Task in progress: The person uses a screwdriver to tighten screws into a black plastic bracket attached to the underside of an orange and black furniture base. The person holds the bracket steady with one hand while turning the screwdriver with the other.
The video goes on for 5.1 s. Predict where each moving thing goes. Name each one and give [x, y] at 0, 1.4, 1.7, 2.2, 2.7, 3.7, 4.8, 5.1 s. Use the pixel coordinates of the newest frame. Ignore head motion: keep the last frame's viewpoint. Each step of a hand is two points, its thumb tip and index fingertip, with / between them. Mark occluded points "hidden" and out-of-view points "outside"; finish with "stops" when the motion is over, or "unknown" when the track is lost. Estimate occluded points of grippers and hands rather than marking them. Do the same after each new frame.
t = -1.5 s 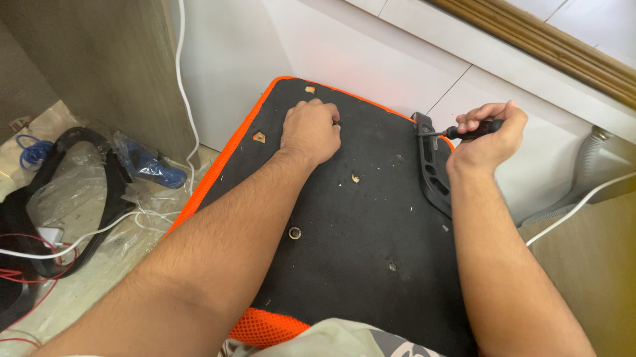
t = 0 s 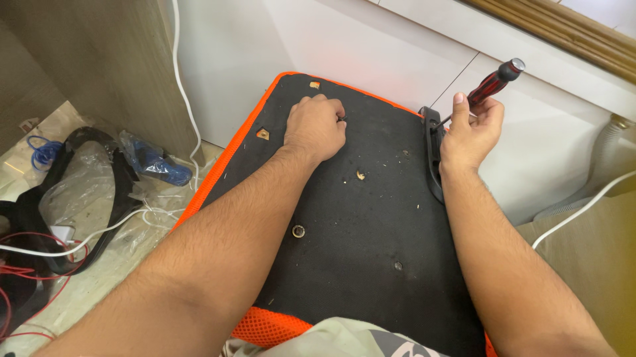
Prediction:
red and black screwdriver: [479, 95] [491, 96] [488, 96] [493, 100] [475, 94] [481, 102] [458, 85] [428, 95]
left hand: [342, 124]/[339, 119] [346, 125]/[347, 117] [353, 119]/[349, 108] [445, 104]/[446, 88] [482, 106]/[470, 103] [477, 116]/[473, 105] [465, 98]/[452, 100] [441, 105]/[430, 118]
right hand: [461, 92]/[474, 94] [474, 101]/[490, 95] [471, 102]/[476, 101] [471, 103]/[480, 98] [452, 107]/[462, 105] [456, 116]/[465, 112] [452, 130]/[457, 105] [455, 133]/[457, 108]

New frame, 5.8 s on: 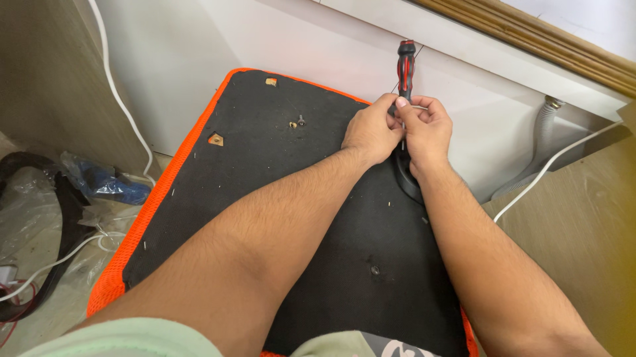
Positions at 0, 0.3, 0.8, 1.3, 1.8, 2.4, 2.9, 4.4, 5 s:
red and black screwdriver: [404, 91] [410, 96] [417, 92] [417, 94] [412, 97] [415, 98] [415, 98] [419, 99] [420, 101]
left hand: [403, 130]/[398, 106] [397, 124]/[399, 96] [400, 143]/[408, 103] [401, 152]/[409, 105] [401, 154]/[407, 104] [400, 157]/[409, 105] stops
right hand: [402, 102]/[407, 100] [415, 100]/[402, 110] [419, 102]/[401, 106] [420, 108]/[404, 109] [414, 112]/[405, 110] [418, 110]/[404, 110] stops

